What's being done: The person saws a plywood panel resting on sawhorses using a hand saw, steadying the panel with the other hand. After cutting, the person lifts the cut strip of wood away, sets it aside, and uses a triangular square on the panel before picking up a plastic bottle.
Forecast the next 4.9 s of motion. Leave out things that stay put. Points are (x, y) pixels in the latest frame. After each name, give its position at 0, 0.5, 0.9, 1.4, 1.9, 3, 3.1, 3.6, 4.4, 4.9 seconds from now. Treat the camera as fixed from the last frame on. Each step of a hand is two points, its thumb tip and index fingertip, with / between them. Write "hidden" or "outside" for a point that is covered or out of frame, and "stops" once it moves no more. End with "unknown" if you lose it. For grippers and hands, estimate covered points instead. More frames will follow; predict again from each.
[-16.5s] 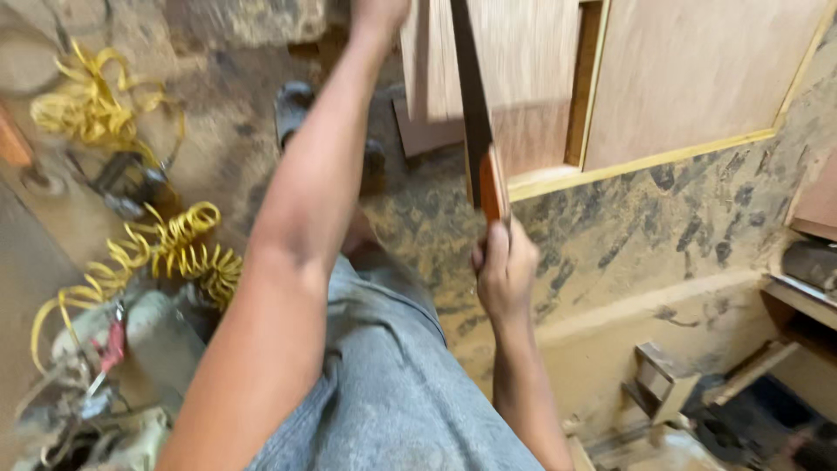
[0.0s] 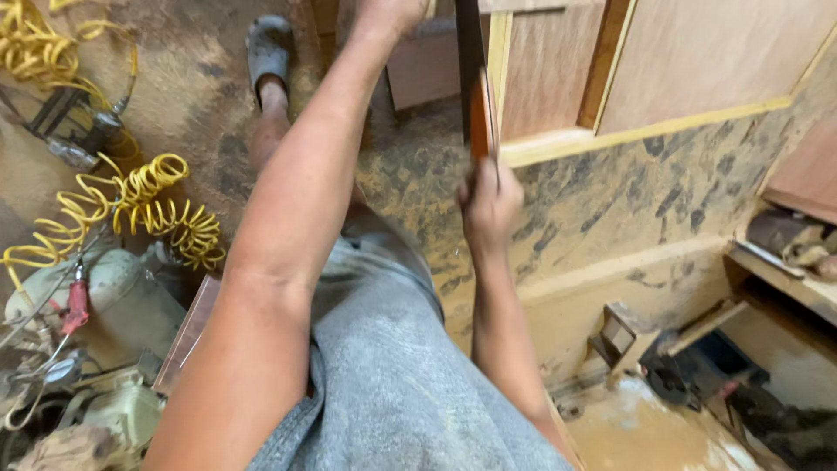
hand saw with orange handle: (476, 85) (473, 78) (472, 84) (560, 139) (689, 53) (671, 59) stops
narrow plywood strip: hidden hidden hidden outside outside hidden hidden (566, 213) outside outside
right hand: (486, 172)/(469, 192) (481, 169)/(466, 188) (473, 168)/(466, 178) (506, 216)/(512, 214) (568, 93)/(580, 98) (345, 241)/(376, 203) (336, 237)/(361, 201) (315, 257)/(351, 246) (220, 265)/(226, 272) (222, 283)/(211, 285)

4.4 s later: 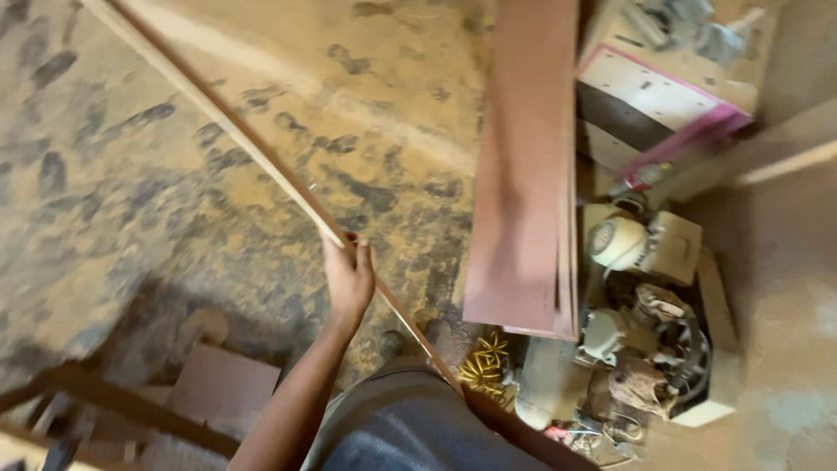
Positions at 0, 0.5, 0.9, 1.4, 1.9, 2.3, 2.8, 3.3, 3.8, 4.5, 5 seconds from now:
hand saw with orange handle: outside outside outside outside outside outside outside (308, 431) outside (337, 441) outside
narrow plywood strip: (281, 177) (466, 113) (500, 156) hidden hidden hidden hidden outside stops
left hand: (365, 243)/(345, 231) (472, 217)/(443, 179) (379, 343)/(366, 339) outside outside (264, 415)/(274, 413) outside outside outside outside outside
right hand: (456, 399)/(463, 381) (477, 369)/(488, 368) (501, 224)/(508, 228) (321, 314)/(313, 304) (170, 375)/(144, 361) (137, 392)/(114, 381) (92, 389)/(116, 375) (365, 357)/(378, 368) outside (407, 407)/(422, 424) outside

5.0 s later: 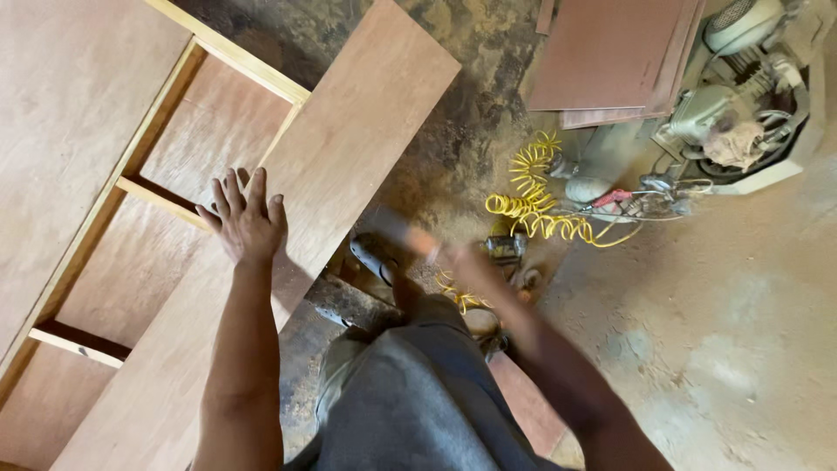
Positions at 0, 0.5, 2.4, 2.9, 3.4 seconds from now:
hand saw with orange handle: (399, 230) (627, 31) hidden hidden hidden
wide plywood panel: (249, 262) (249, 263) (265, 313) (302, 260) (335, 244)
left hand: (279, 201)/(260, 173) (279, 203)/(259, 174) (240, 243)/(229, 244) (250, 214)/(273, 209) (268, 240)/(271, 217)
right hand: (437, 253)/(448, 260) (625, 87)/(624, 85) unknown

